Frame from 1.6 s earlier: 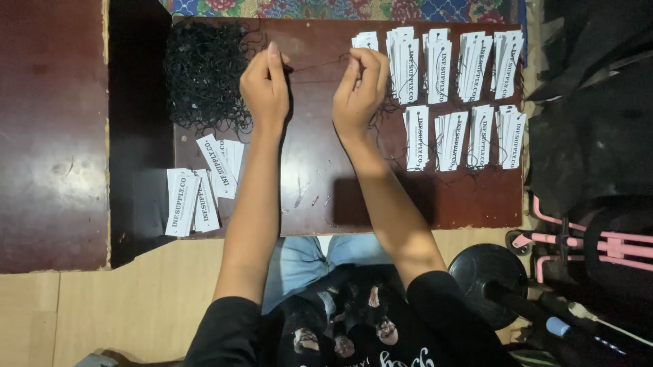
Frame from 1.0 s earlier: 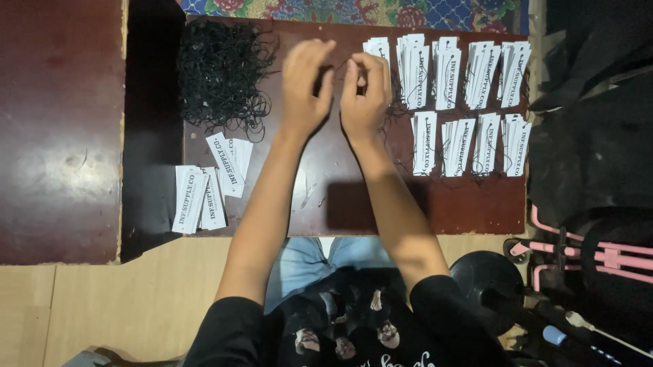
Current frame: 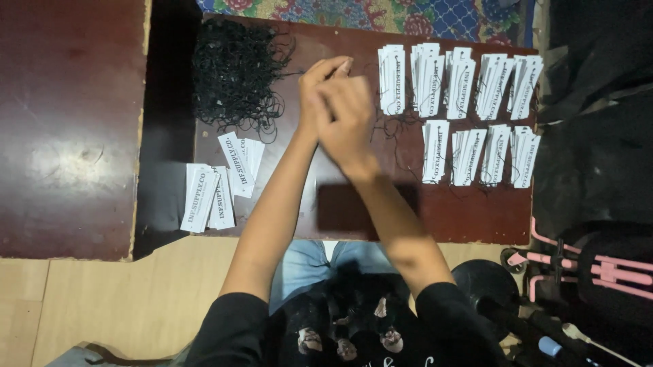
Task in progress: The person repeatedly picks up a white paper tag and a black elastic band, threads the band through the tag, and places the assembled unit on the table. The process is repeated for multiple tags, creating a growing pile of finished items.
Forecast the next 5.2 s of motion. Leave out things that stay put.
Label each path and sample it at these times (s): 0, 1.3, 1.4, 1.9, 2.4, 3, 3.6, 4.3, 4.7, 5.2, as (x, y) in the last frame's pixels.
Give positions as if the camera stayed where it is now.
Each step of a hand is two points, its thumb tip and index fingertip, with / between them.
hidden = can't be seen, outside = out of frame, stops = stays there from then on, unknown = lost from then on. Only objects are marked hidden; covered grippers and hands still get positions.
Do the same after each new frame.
white printed paper tag: (236, 164) (335, 102) (349, 95) (362, 93) (365, 91) (357, 94) (353, 86) (338, 74) stops
thin black elastic band: hidden hidden hidden hidden hidden hidden (353, 83) (340, 72) (327, 70) (319, 57)
left hand: (348, 68)/(351, 64) (345, 65)/(348, 61) (346, 63)/(350, 61) (353, 75)/(360, 70) (353, 74)/(361, 68) (350, 75)/(361, 70) (342, 65)/(342, 66) (315, 53)/(318, 53) (318, 57)/(320, 56) (310, 51)/(318, 52)
right hand: (317, 88)/(315, 95) (337, 86)/(345, 68) (348, 82)/(352, 60) (369, 81)/(364, 62) (368, 81)/(360, 64) (360, 78)/(359, 70) (369, 82)/(364, 84) (363, 90)/(364, 86) (339, 93)/(343, 77) (342, 92)/(343, 81)

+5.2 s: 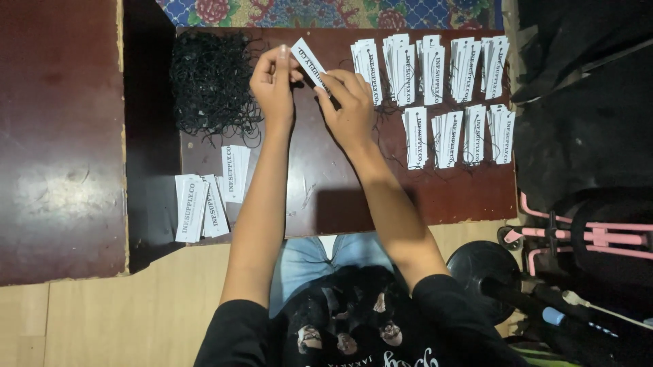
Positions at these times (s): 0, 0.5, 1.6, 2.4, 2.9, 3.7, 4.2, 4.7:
white printed paper tag: (313, 68) (459, 80) (510, 138) (504, 136) stops
left hand: (283, 52)/(291, 52) (285, 50)/(298, 54) (272, 54)/(289, 66) (261, 50)/(285, 74) (305, 58)/(310, 62) (290, 51)/(294, 47) (298, 54)/(308, 77) (278, 49)/(286, 47)
right hand: (319, 88)/(319, 77) (446, 97)/(451, 90) (512, 139)/(517, 136) (293, 85)/(297, 82) (315, 71)/(317, 74) (302, 88)/(301, 91) (312, 68)/(306, 63) (287, 95)/(284, 99)

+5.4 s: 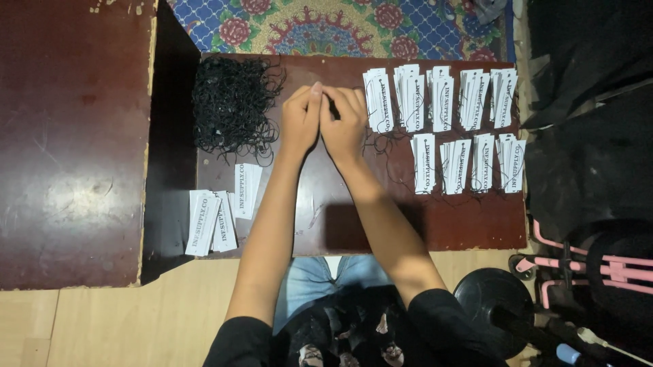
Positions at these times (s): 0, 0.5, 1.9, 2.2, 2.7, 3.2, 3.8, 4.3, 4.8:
white printed paper tag: (244, 191) (244, 191) (244, 191) (241, 188) (330, 96) (320, 107) (338, 97) (333, 101) (322, 109)
thin black elastic band: (308, 97) (307, 102) (327, 97) (326, 95) hidden hidden (320, 88) (319, 90) hidden
left hand: (318, 86)/(328, 106) (292, 79)/(302, 84) (327, 92)/(330, 91) (325, 91)/(330, 92) (328, 94)/(328, 88) (308, 84)/(312, 80) (318, 82)/(321, 79) (320, 84)/(324, 80) (322, 88)/(322, 84)
right hand: (324, 93)/(320, 89) (307, 121)/(307, 123) (244, 189)/(245, 161) (244, 173)/(236, 158) (346, 92)/(360, 82) (325, 119)/(318, 112) (341, 103)/(343, 104) (339, 111)/(336, 107) (327, 101)/(327, 93)

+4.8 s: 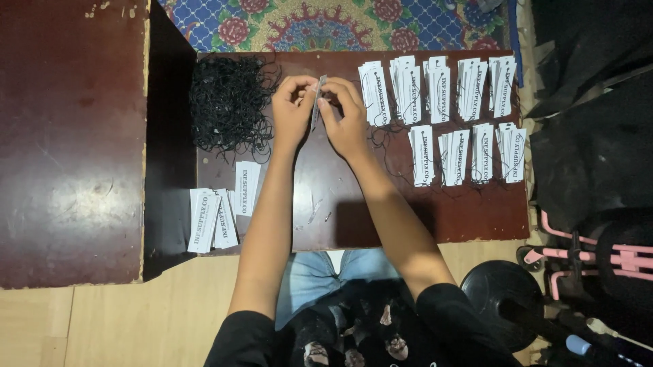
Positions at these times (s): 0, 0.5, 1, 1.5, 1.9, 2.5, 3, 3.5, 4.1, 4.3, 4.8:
white printed paper tag: (316, 104) (329, 106) (328, 111) (327, 111) (323, 104) (312, 91) (312, 94) (311, 88) (317, 82) (337, 80) (585, 145)
thin black elastic band: hidden hidden hidden hidden (324, 90) (315, 90) (302, 86) (298, 81) (299, 73) hidden hidden
left hand: (317, 84)/(316, 80) (322, 90)/(328, 85) (323, 91)/(330, 86) (322, 86)/(326, 85) (311, 82)/(315, 80) (291, 78)/(292, 73) (292, 77)/(291, 73) (288, 74)/(289, 69) (281, 71)/(291, 68) (289, 73)/(298, 68) (296, 75)/(305, 77)
right hand: (321, 96)/(321, 88) (327, 94)/(331, 86) (330, 93)/(331, 91) (334, 93)/(334, 94) (347, 93)/(346, 98) (334, 96)/(335, 90) (310, 111)/(314, 96) (315, 103)/(320, 87) (321, 100)/(326, 93) (340, 103)/(343, 98) (566, 167)/(577, 164)

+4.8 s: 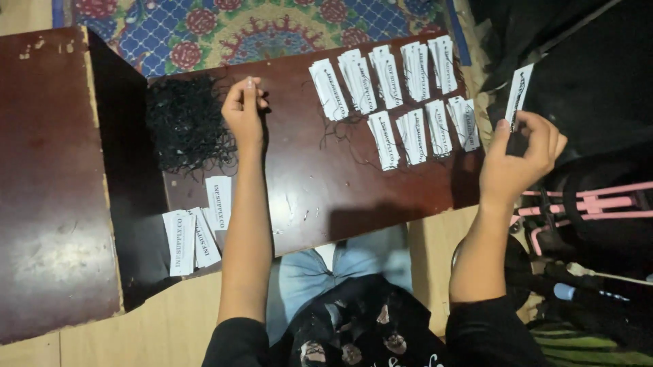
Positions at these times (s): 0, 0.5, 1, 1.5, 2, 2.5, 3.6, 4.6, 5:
white printed paper tag: (518, 99) (470, 124) (464, 123) stops
small bunch of black elastic bands: hidden hidden hidden (236, 109) (240, 102) (254, 89) hidden (238, 95) (231, 100)
left hand: (248, 82)/(258, 83) (248, 81)/(257, 80) (197, 105)/(227, 99) (196, 104)/(233, 100) (200, 97)/(234, 97) (242, 80)/(259, 91) (222, 81)/(230, 90) (223, 82)/(230, 80) (191, 89)/(204, 89)
right hand: (507, 122)/(515, 117) (466, 140)/(483, 132) (281, 138)/(279, 120) (251, 117)/(243, 112) (245, 99)/(248, 99) (265, 82)/(259, 82) (271, 77)/(269, 73) (256, 97)/(250, 96) (277, 93)/(270, 90)

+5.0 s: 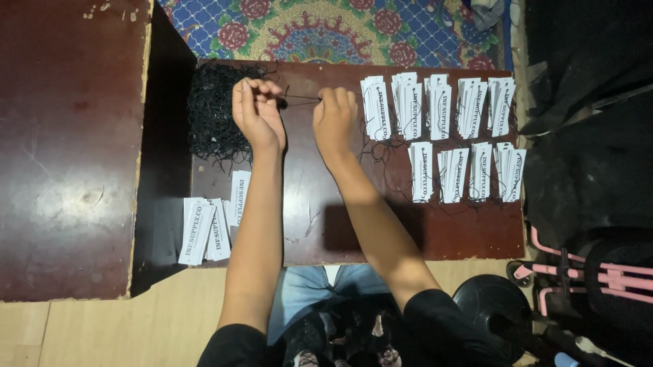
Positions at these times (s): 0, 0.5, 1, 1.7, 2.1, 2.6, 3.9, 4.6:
white printed paper tag: (240, 198) (240, 198) (240, 198) (233, 192) (322, 117) (330, 117) (320, 109) (313, 98)
thin black elastic band: (302, 99) (310, 100) (318, 100) (314, 107) hidden hidden (322, 98) (302, 92)
left hand: (244, 83)/(257, 85) (311, 96)/(314, 97) (315, 94)/(317, 102) (310, 95)/(311, 98) (311, 95)/(315, 92) (320, 100)/(326, 95) (307, 90)/(307, 90) (293, 84)/(296, 82)
right hand: (326, 102)/(320, 98) (280, 107)/(274, 105) (243, 192)/(244, 170) (230, 179)/(232, 167) (326, 103)/(332, 80) (331, 103)/(330, 89) (333, 106)/(332, 113) (314, 116)/(327, 100)

